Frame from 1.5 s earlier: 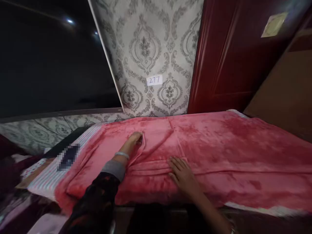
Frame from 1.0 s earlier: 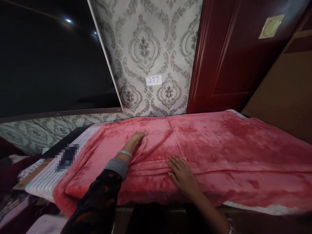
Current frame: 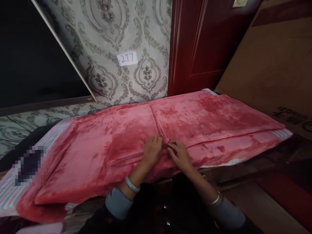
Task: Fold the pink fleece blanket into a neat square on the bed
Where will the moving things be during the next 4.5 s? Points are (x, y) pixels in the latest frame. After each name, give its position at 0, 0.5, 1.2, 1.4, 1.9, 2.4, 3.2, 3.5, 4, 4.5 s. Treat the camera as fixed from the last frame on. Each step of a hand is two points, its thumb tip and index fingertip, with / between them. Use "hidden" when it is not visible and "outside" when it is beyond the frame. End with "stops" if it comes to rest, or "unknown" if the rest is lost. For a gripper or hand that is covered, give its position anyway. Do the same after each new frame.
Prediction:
left hand: (160, 143)/(161, 143) (162, 145)/(163, 142) (123, 157)/(124, 157) (121, 155)/(124, 157) (139, 151)/(140, 141) (164, 153)/(163, 139) (162, 156)/(165, 142) (150, 150)/(157, 144) (145, 154)/(148, 143) (142, 157)/(152, 150)
right hand: (169, 148)/(163, 146) (163, 142)/(166, 146) (164, 143)/(169, 148) (165, 143)/(170, 148) (166, 143)/(169, 148) (166, 136)/(165, 139) (154, 136)/(152, 127) (154, 141)/(153, 133) (149, 134)/(150, 128) (145, 125)/(148, 118)

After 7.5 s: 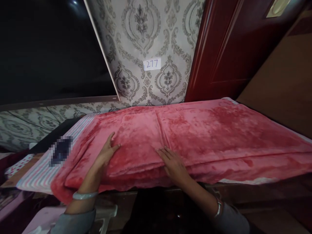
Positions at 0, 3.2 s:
left hand: (122, 144)/(116, 134) (185, 119)/(185, 122)
right hand: (168, 166)/(156, 152) (274, 109)/(272, 112)

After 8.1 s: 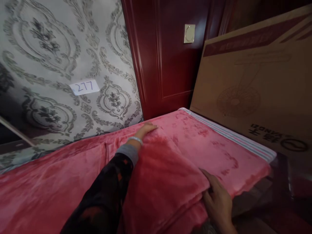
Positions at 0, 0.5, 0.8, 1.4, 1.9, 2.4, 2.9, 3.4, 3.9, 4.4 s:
pink fleece blanket: (129, 182) (135, 182) (122, 187) (118, 186) (121, 191) stops
right hand: (206, 187)/(199, 170) (209, 187)/(202, 171) (208, 187)/(202, 170) (211, 185)/(205, 169) (131, 207)/(131, 184) (133, 207)/(133, 185) (127, 223)/(122, 211) outside/(106, 217) outside outside/(94, 231)

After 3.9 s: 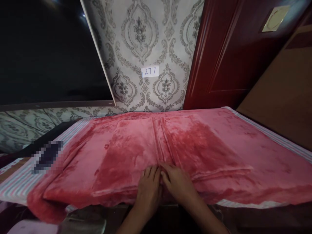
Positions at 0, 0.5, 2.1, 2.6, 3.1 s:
pink fleece blanket: (163, 148) (163, 148) (163, 148) (175, 142) (186, 137)
left hand: (157, 181)/(162, 169) (151, 186)/(161, 178) (115, 138)/(112, 136) unknown
right hand: (164, 171)/(158, 163) (152, 174)/(150, 160) (152, 175)/(149, 161) (152, 187)/(148, 166) (200, 163)/(198, 140)

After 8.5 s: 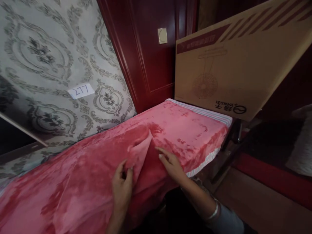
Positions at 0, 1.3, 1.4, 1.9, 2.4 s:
pink fleece blanket: (106, 177) (131, 163) (131, 163) (127, 171) (150, 161)
left hand: (130, 167)/(130, 160) (123, 192)/(119, 177) (113, 200)/(111, 186) (71, 213)/(76, 199) (122, 220)/(118, 193)
right hand: (157, 155)/(152, 148) (146, 155)/(145, 149) (148, 156)/(147, 152) (146, 146)/(148, 148) (153, 125)/(154, 122)

